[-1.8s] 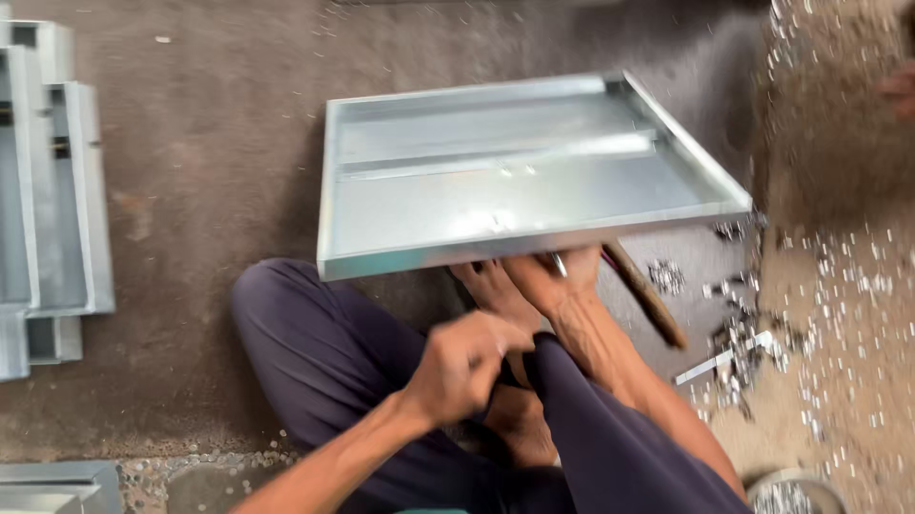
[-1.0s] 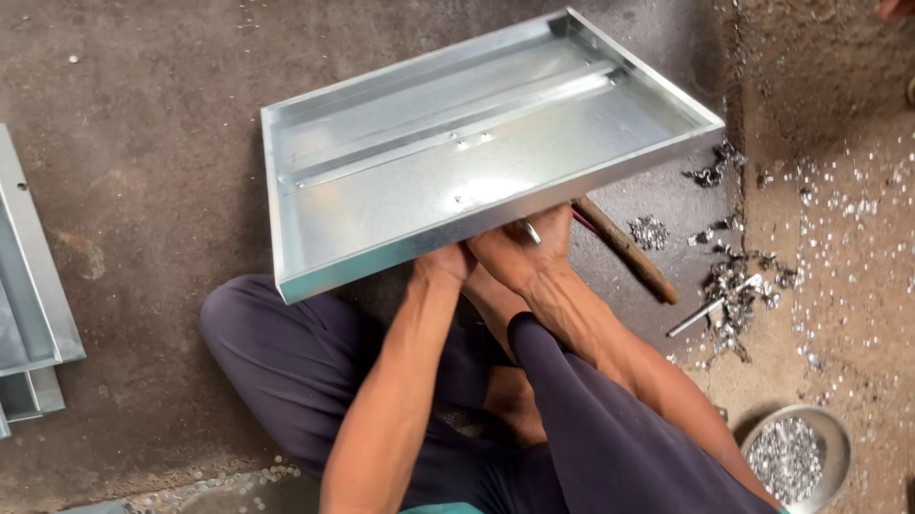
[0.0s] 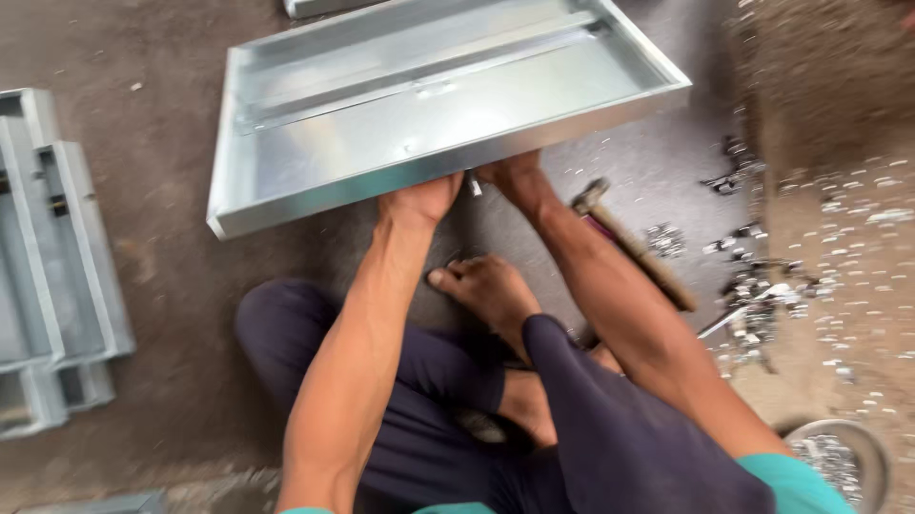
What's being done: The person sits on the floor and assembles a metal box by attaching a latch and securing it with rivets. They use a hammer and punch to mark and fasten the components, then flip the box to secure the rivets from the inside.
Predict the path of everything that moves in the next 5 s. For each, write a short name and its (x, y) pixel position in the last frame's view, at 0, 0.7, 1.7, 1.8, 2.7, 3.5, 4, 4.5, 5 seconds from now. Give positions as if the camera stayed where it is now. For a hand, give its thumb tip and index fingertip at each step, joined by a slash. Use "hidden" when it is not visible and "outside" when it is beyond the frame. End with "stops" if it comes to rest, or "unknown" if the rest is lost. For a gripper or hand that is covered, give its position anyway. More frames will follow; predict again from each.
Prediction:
galvanized metal tray panel with fitted latch: (436, 107) (404, 163) (416, 156) (412, 156) (416, 164) (456, 143) (456, 146) (456, 112) (463, 128)
wooden-handled hammer: (632, 246) (625, 242) (505, 196) (513, 185) (532, 201) (613, 152) (604, 154) (569, 137) (543, 160)
left hand: (388, 135)/(419, 115) (402, 205)/(427, 195) (405, 191)/(427, 182) (404, 192)/(426, 183) (407, 189)/(426, 180) (451, 203)/(471, 197) (453, 208)/(470, 203) (459, 232)/(494, 170) (445, 234)/(495, 173)
right hand: (457, 147)/(479, 142) (628, 253)/(641, 246) (535, 253)/(533, 264) (537, 248)/(540, 268) (540, 244)/(545, 272) (577, 233)/(599, 223) (574, 234)/(595, 222) (566, 216)/(575, 226) (529, 240)/(535, 247)

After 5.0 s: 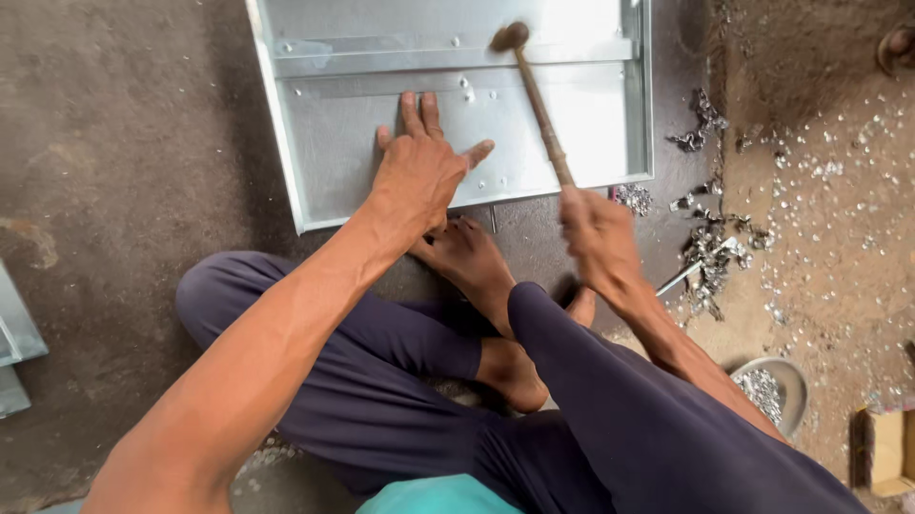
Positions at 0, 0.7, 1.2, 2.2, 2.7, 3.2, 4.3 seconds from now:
galvanized metal tray panel with fitted latch: (457, 79) (465, 99) (484, 80) (490, 26) (553, 48) hidden hidden
wooden-handled hammer: (543, 117) (567, 209) (586, 316) stops
left hand: (433, 205)/(492, 134) (443, 210)/(495, 133) (471, 207)/(503, 145) (539, 175)/(512, 156) (593, 139)/(518, 90) outside outside
right hand: (531, 214)/(534, 219) (552, 249)/(545, 246) (448, 249)/(427, 229) (647, 220)/(727, 137) (697, 93)/(712, 44) (527, 180)/(501, 162) (474, 247)/(420, 209)

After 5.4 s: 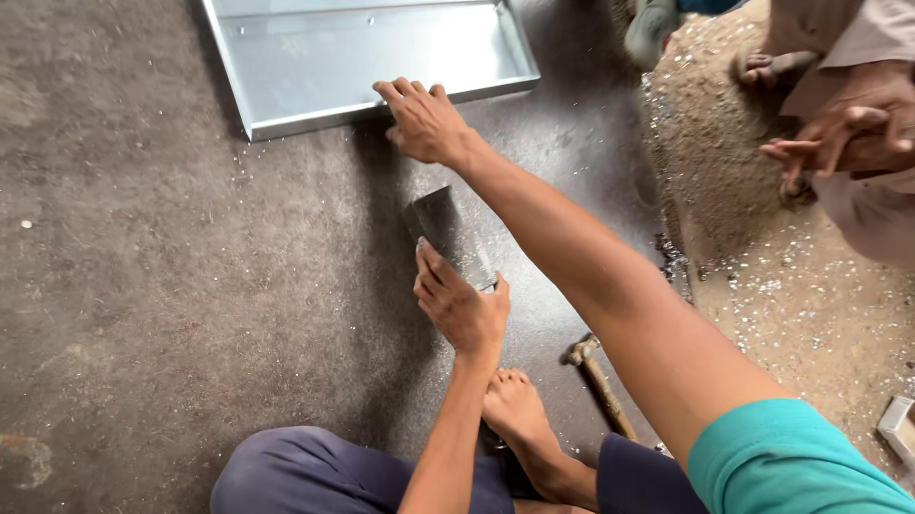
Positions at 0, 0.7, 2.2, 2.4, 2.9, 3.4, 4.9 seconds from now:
galvanized metal tray panel: (372, 57) (544, 105) (364, 236) stops
wooden-handled hammer: (600, 388) (600, 388) (600, 388) (600, 388) (600, 388) (600, 388) (636, 453)
steel anvil block: (453, 240) (466, 266) hidden hidden hidden hidden hidden
left hand: (494, 277)/(424, 242) (425, 296)/(427, 237) (392, 391)/(394, 393) (471, 388)/(470, 389) (587, 388)/(582, 385) (594, 356)/(591, 374) (547, 368)/(552, 343)
right hand: (396, 133)/(385, 90) (452, 348)/(444, 333) (565, 371)/(554, 365) (746, 378)/(709, 363) (623, 294)/(634, 269) (638, 383)/(635, 371) (648, 489)/(637, 483)

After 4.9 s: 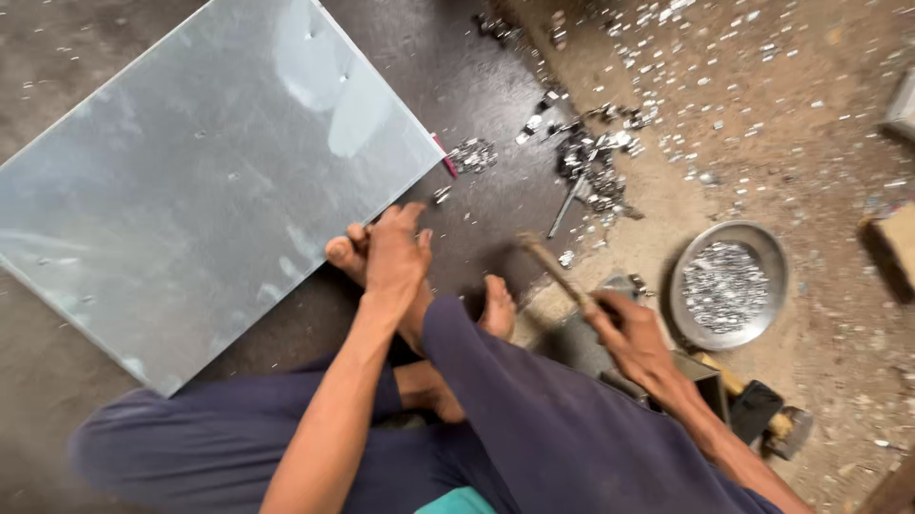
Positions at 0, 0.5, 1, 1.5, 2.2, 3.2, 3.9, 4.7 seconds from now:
galvanized metal tray panel: (217, 178) (217, 178) (217, 178) (217, 178) (182, 211) (159, 218) stops
wooden-handled hammer: (566, 283) (543, 249) (519, 233) (529, 271) stops
steel latch bolt with hasp: (572, 197) (572, 197) (572, 197) (572, 197) (544, 208) (543, 170) (354, 209) (328, 276)
small steel bolt guide bracket: hidden hidden hidden hidden (262, 232) (262, 232) (280, 239) (341, 304)
small steel bolt guide bracket: (442, 193) (474, 194) (478, 196) (380, 195) (156, 195) (156, 195) (156, 195) (239, 180)
left hand: (429, 239)/(424, 210) (458, 214)/(476, 204) (465, 223)/(474, 213) (459, 227)/(472, 215) outside (174, 268)/(163, 239) (289, 257)/(281, 238) (258, 199)/(258, 182)
right hand: (586, 315)/(585, 307) (557, 289)/(557, 282) (541, 269)/(536, 254) (572, 234)/(576, 223) (556, 221)/(562, 198) (570, 178)/(555, 187) (372, 238)/(369, 244) (354, 249)/(362, 270)

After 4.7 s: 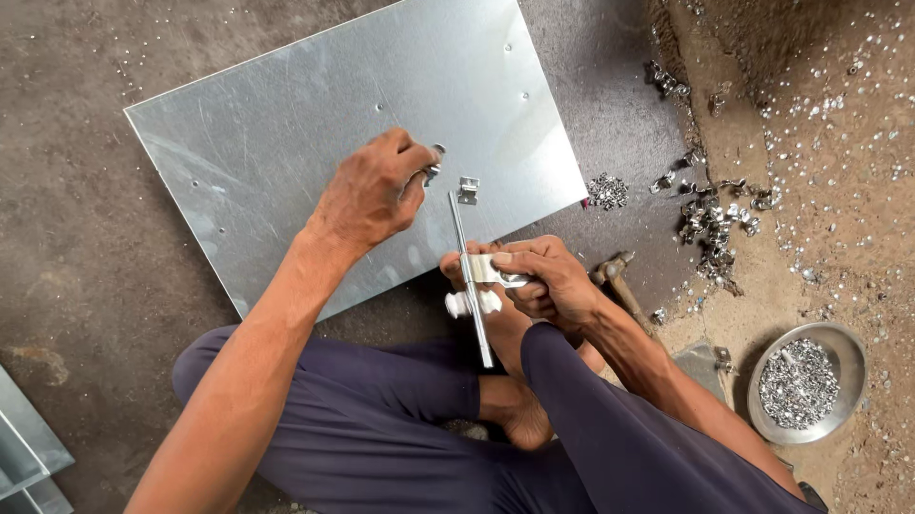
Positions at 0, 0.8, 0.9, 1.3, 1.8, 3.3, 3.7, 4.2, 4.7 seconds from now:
steel latch bolt with hasp: (473, 274) (486, 258) (489, 252) (474, 229) (437, 236) (413, 258) (390, 256) (400, 254) (401, 252)
small steel bolt guide bracket: (472, 303) (475, 280) (476, 272) (462, 251) (418, 250) (418, 277) (395, 277) (404, 272) (405, 269)
small steel bolt guide bracket: (432, 163) (484, 206) (490, 197) (494, 172) (464, 195) (390, 205) (353, 206) (366, 198) (367, 197)
small steel latch staple: (469, 190) (469, 190) (449, 197) (437, 246) (458, 279) hidden (427, 246) stops
pink marker pen: (585, 203) (585, 203) (585, 203) (585, 203) (585, 203) (585, 203) (585, 203) (625, 143) (453, 257)
left hand: (423, 181)/(430, 165) (458, 204)/(460, 161) (458, 209)/(459, 181) (463, 265)/(460, 254) (444, 349)/(444, 314) (386, 212)/(361, 192) (367, 248)/(318, 194) (403, 265)/(356, 191) (402, 259)/(358, 189)
right hand: (500, 255)/(500, 275) (524, 253)/(500, 258) (529, 249)/(504, 255) (506, 242)/(485, 232) (472, 255)/(454, 236) (471, 254)/(425, 236) (570, 158)/(572, 144) (621, 136)/(623, 121) (451, 264)/(447, 252)

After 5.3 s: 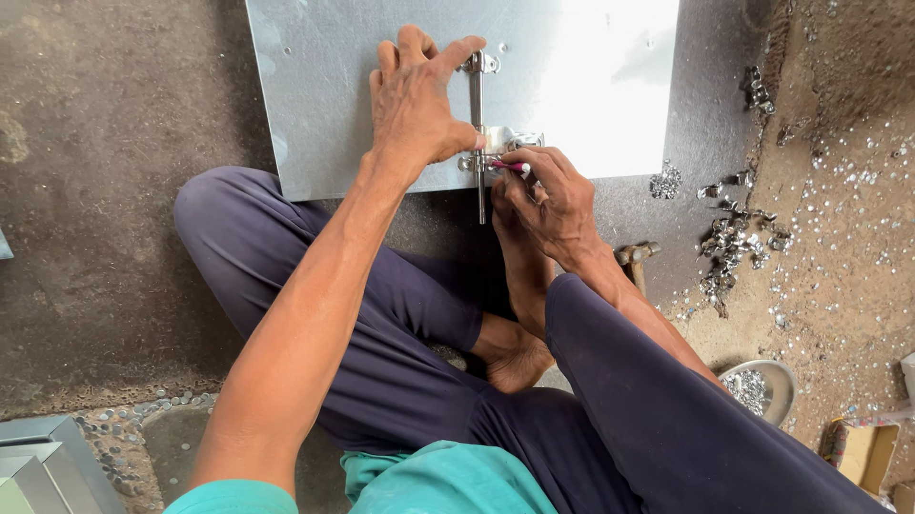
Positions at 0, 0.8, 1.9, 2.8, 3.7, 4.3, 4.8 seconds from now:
steel latch bolt with hasp: (482, 140) (483, 147) (482, 142) (464, 123) (435, 100) stops
small steel bolt guide bracket: (479, 63) (479, 68) (471, 60) (498, 15) stops
pink marker pen: (510, 167) (538, 96) (479, 53) (501, 178) (593, 156) (560, 137) (563, 116)
left hand: (479, 149)/(479, 45) (459, 141)/(475, 52) (460, 135)/(456, 16) (451, 83)/(462, 92) (473, 128)/(475, 98) (513, 150)/(512, 130) (511, 148)/(514, 127)
right hand: (507, 176)/(508, 154) (521, 105)/(522, 90) (489, 74)/(485, 52) (494, 197)/(477, 176) (569, 173)/(569, 160) (535, 162)/(541, 144) (542, 142)/(546, 124)

